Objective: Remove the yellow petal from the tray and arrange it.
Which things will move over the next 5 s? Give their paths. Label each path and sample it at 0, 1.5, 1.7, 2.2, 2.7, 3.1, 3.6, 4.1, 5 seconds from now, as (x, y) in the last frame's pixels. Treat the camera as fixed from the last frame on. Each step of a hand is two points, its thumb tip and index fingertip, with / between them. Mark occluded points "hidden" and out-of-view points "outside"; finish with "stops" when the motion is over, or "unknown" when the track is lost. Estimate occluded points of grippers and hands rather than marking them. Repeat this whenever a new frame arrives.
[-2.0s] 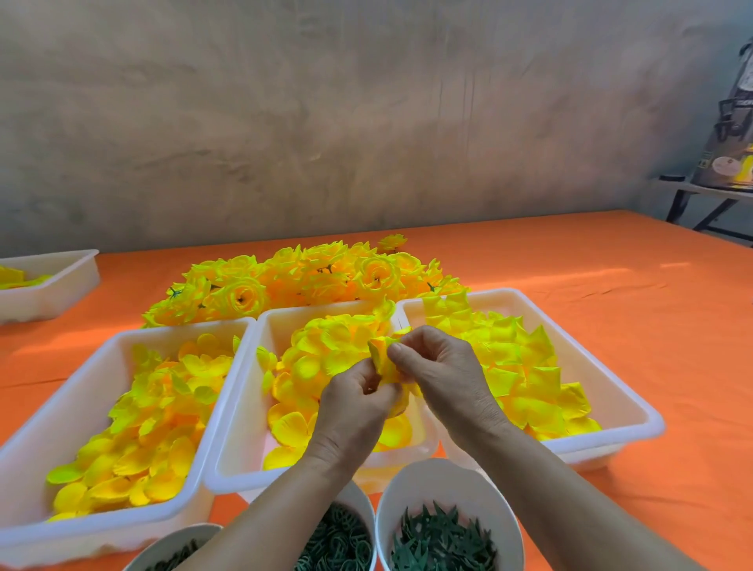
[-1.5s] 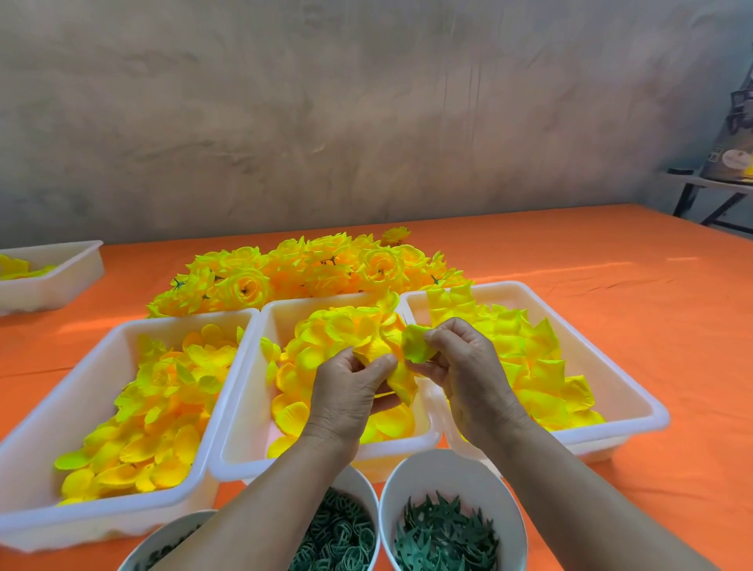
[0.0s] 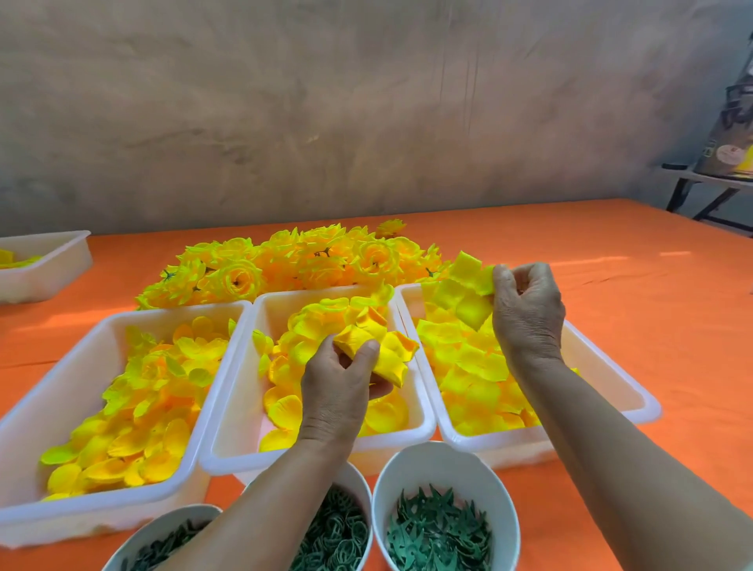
stack of yellow fabric petals: (376, 347) (384, 328) (378, 334) (371, 348) (362, 348) (382, 354) (385, 364) (388, 356) (387, 352)
yellow fabric petal: hidden hidden hidden (393, 340) (446, 267) (461, 305) hidden hidden hidden
left hand: (369, 342)/(371, 339) (384, 342)/(383, 352) (376, 331)/(380, 345) (383, 356)/(390, 351) (360, 352)/(363, 340) (385, 360)/(388, 348) (370, 339)/(378, 331) (398, 355)/(384, 330) (399, 354)/(381, 335)
right hand: (499, 264)/(501, 276) (376, 359)/(413, 366) (379, 357)/(410, 362) (397, 355)/(406, 359) (453, 293)/(458, 304) (484, 298)/(485, 302) (382, 378)/(384, 351) (394, 350)/(390, 353) (418, 323)/(418, 342)

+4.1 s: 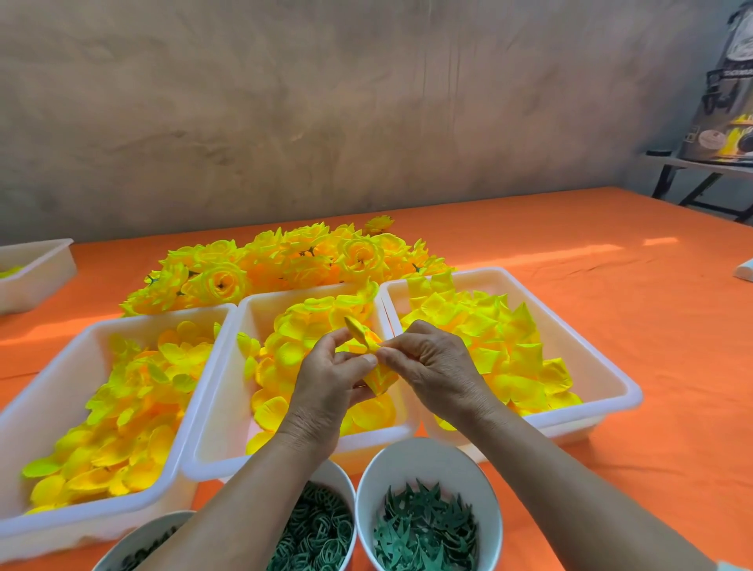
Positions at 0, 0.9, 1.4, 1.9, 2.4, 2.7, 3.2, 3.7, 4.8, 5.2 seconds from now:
yellow fabric petal: hidden (395, 339) (453, 269) hidden hidden hidden hidden hidden hidden hidden
yellow fabric petal: hidden hidden hidden hidden hidden (394, 350) (449, 291) hidden hidden hidden
left hand: (379, 352)/(366, 328) (380, 351)/(363, 333) (373, 357)/(364, 339) (366, 353)/(374, 344) (381, 357)/(371, 335) (377, 352)/(370, 336) (359, 356)/(369, 352) (362, 351)/(375, 349) (377, 347)/(362, 351) (355, 341)/(370, 351)
right hand: (376, 348)/(373, 350) (399, 319)/(400, 339) (472, 264)/(468, 266) (366, 370)/(372, 353) (381, 345)/(382, 349) (392, 328)/(393, 335) (479, 283)/(476, 289) (362, 361)/(368, 357) (388, 332)/(388, 341) (369, 350)/(374, 337)

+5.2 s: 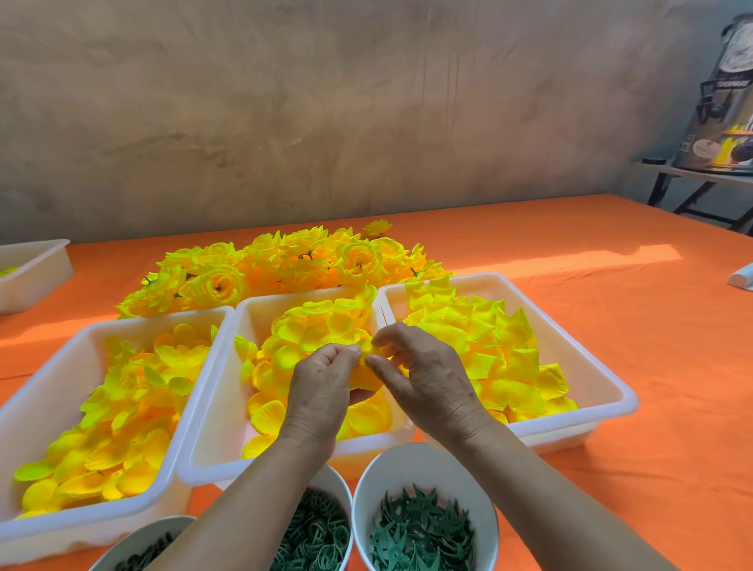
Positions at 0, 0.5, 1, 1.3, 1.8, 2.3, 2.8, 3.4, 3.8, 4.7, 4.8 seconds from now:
stack of yellow fabric petals: (365, 365) (368, 364) (376, 365) (371, 374) (366, 371) (372, 356) (372, 360) (368, 362) (370, 368) (378, 374) (378, 372)
yellow fabric petal: hidden hidden hidden (392, 357) (395, 350) (449, 296) hidden hidden hidden hidden hidden
yellow fabric petal: hidden hidden hidden hidden hidden hidden hidden hidden (390, 353) (395, 334) (397, 333)
left hand: (353, 345)/(367, 355) (363, 343)/(376, 353) (375, 372)/(385, 362) (364, 378)/(383, 368) (361, 332)/(374, 357) (357, 354)/(366, 369) (360, 348)/(376, 362) (364, 354)/(372, 359) (367, 370)/(379, 361) (355, 371)/(374, 365) (354, 371)/(377, 363)
right hand: (367, 354)/(372, 341) (377, 350)/(374, 339) (383, 351)/(392, 353) (383, 347)/(392, 354) (363, 356)/(396, 361) (471, 267)/(481, 276) (393, 320)/(403, 293) (375, 355)/(373, 348) (386, 351)/(403, 350) (396, 333)/(431, 347) (401, 323)/(436, 344)

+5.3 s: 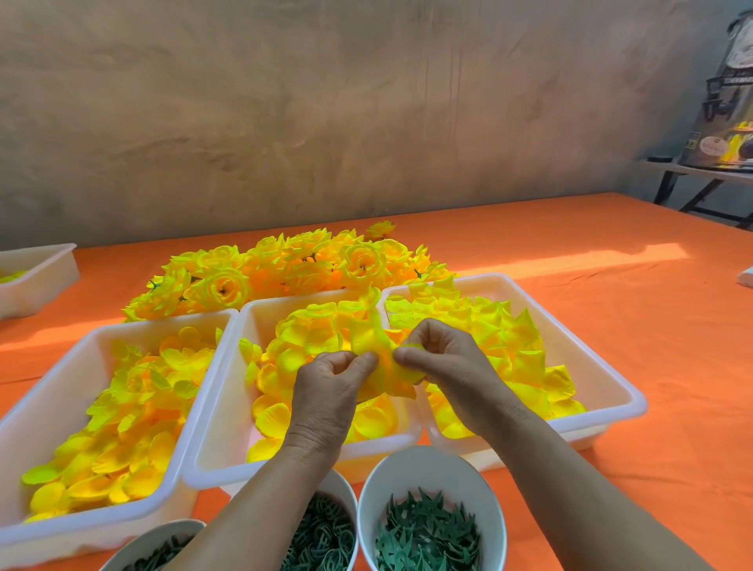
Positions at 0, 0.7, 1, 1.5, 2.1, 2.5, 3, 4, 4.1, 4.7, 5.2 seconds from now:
stack of yellow fabric petals: (376, 377) (378, 363) (370, 365) (370, 372) (379, 369) (378, 370) (373, 373) (368, 362) (362, 371) (384, 367) (370, 373)
yellow fabric petal: (388, 351) (451, 302) hidden hidden hidden hidden hidden hidden hidden hidden hidden
yellow fabric petal: hidden hidden hidden hidden (429, 322) (488, 277) hidden hidden hidden hidden hidden
yellow fabric petal: hidden hidden hidden hidden hidden hidden hidden (403, 343) (408, 325) (479, 287) hidden
left hand: (383, 348)/(384, 356) (368, 351)/(379, 356) (371, 354)/(375, 372) (361, 346)/(386, 354) (369, 369)/(374, 360) (370, 369)/(372, 357) (367, 368)/(374, 354) (364, 376)/(374, 349) (363, 377)/(375, 354) (359, 371)/(374, 347) (362, 359)/(377, 350)
right hand: (392, 355)/(411, 356) (468, 289)/(497, 271) (357, 387)/(366, 357) (387, 356)/(380, 355) (457, 318)/(448, 318) (519, 275)/(516, 278) (377, 364)/(377, 358) (406, 326)/(405, 343) (432, 313)/(424, 327) (481, 287)/(488, 284) (362, 372)/(375, 361)

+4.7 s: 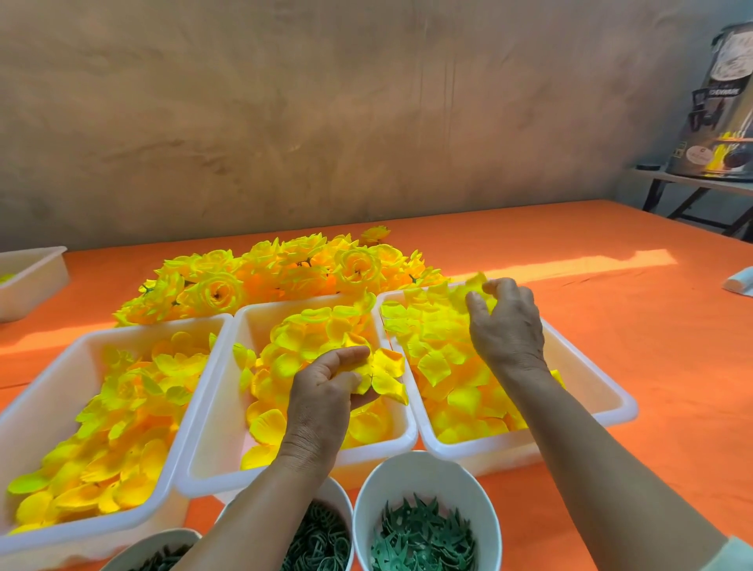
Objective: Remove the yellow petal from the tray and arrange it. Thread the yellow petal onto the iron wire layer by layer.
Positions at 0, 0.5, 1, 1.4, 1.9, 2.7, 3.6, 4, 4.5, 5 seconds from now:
left hand: (354, 376)/(369, 352) (357, 363)/(372, 354) (368, 370)/(374, 352) (369, 375)/(375, 353) (348, 381)/(352, 338) (352, 353)/(342, 333) (82, 446)/(77, 435) outside outside outside
right hand: (475, 292)/(482, 289) (358, 377)/(370, 365) (367, 363)/(373, 375) (374, 356)/(376, 365) (383, 342)/(394, 325) (479, 369)/(468, 345) (366, 408)/(357, 405) (365, 411)/(356, 414) (367, 409)/(358, 416) (368, 405)/(358, 416)

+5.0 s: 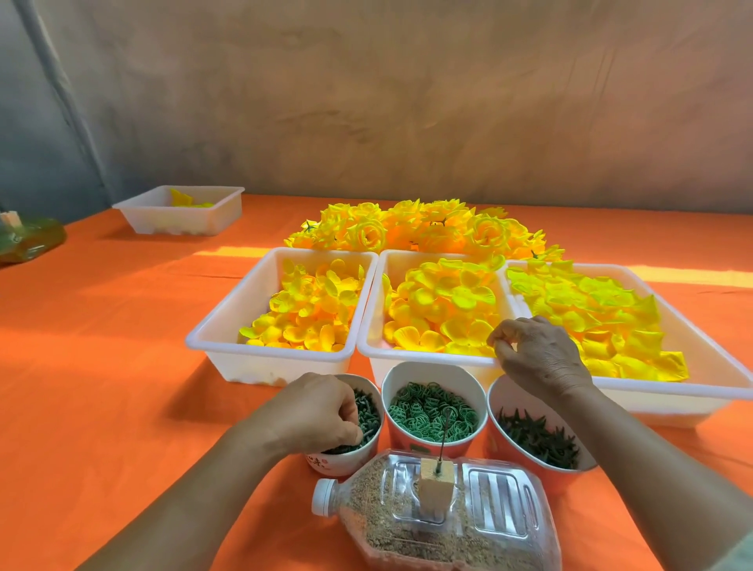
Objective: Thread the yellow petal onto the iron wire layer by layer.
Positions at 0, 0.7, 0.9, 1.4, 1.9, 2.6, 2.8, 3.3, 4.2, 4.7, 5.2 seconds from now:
small green plastic stem tube: hidden (392, 359) (412, 362) (444, 391) (450, 396) (446, 397) (451, 399) (447, 396) (440, 465) stops
left hand: (357, 429)/(349, 430) (392, 365)/(397, 362) (410, 370)/(419, 367) (439, 399)/(451, 400) (444, 403)/(459, 403) (440, 401)/(457, 403) (443, 400)/(460, 403) (441, 399)/(456, 405) (439, 460)/(444, 456) (453, 470)/(443, 461) (456, 474)/(442, 463)

